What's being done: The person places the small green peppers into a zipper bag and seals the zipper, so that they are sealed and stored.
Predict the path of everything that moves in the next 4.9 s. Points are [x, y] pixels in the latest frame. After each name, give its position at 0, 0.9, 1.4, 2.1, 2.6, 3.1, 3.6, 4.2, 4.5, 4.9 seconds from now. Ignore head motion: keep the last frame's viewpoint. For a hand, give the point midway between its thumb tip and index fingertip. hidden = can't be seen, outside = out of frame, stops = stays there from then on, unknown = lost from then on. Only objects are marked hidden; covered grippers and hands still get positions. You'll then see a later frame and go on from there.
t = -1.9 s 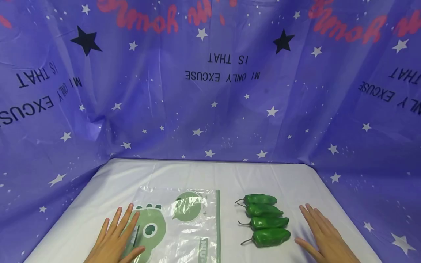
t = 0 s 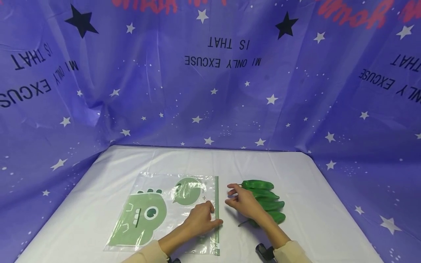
clear zipper bag with green dinosaur print: [168, 212] [170, 211] [171, 211] [170, 208] [170, 200] [170, 201] [169, 197] stops
left hand: [217, 219] [211, 221] [209, 213] [206, 197] [197, 200] [199, 213] [199, 188] [201, 198] stops
right hand: [225, 195] [218, 193] [217, 194] [216, 191] [216, 191] [216, 191] [217, 190] [217, 186] [245, 180] [269, 180]

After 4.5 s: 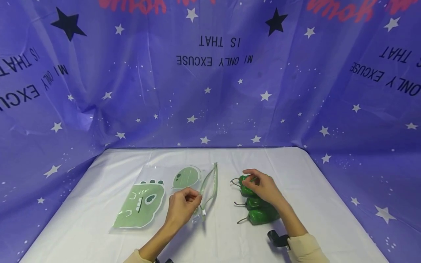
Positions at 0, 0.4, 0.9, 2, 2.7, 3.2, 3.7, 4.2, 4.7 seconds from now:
small green pepper: [250, 180] [250, 180] [254, 180] [257, 179] [249, 170] [235, 171] [225, 168] [219, 169] [213, 170]
left hand: [199, 198] [200, 199] [200, 201] [201, 201] [202, 200] [204, 198] [208, 197] stops
right hand: [242, 178] [266, 176] [266, 179] [267, 179] [261, 171] [246, 169] [233, 166] [226, 167] [223, 168]

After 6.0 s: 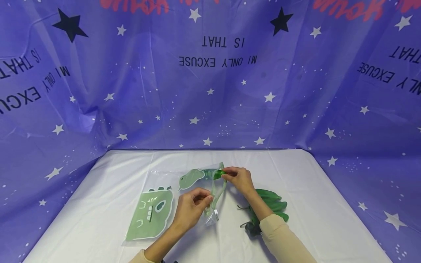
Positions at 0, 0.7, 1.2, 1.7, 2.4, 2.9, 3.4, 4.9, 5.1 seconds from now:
small green pepper: [209, 175] [208, 190] stops
small green pepper: [266, 195] [266, 195] [266, 195] [263, 196] [262, 195] [263, 192] [255, 181] [228, 184] [225, 183]
right hand: [221, 174] [224, 175] [257, 177] [273, 195] [272, 196] [274, 193] [265, 181] [238, 180] [236, 181]

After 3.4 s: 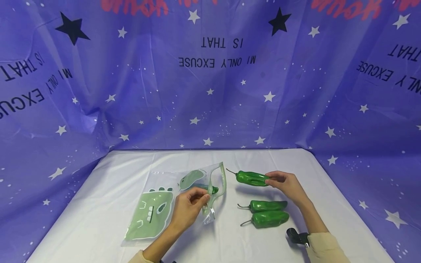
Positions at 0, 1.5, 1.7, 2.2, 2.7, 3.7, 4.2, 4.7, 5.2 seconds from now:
small green pepper: [253, 179] [227, 182] [224, 182] [219, 180] [213, 180] [208, 181] stops
right hand: [265, 180] [238, 179] [236, 180] [231, 178] [225, 178] [257, 179] [284, 197] [283, 202] [282, 203]

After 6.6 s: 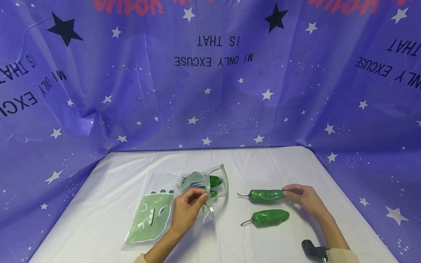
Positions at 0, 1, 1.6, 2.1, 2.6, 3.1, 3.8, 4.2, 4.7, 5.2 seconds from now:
small green pepper: [266, 195] [249, 181] [236, 179] [228, 178] [224, 180] [218, 180] [214, 181] [213, 181] stops
right hand: [283, 192] [267, 178] [251, 175] [242, 175] [236, 177] [231, 177] [229, 179] [226, 180] [224, 183] [223, 184]

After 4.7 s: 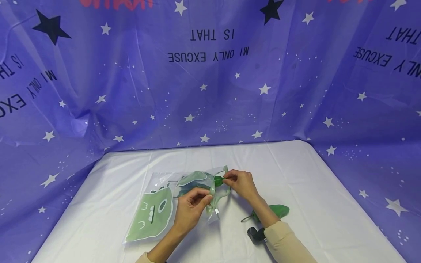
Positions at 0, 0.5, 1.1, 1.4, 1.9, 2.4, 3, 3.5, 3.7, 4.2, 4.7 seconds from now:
small green pepper: [273, 212] [273, 212] [273, 212] [273, 212] [273, 212] [273, 212] [267, 216] [267, 216] [266, 214] [264, 191] [259, 184]
right hand: [223, 180] [222, 181] [225, 181] [233, 180] [269, 192] [279, 204] [280, 208] [282, 211] [282, 210] [280, 193] [276, 184]

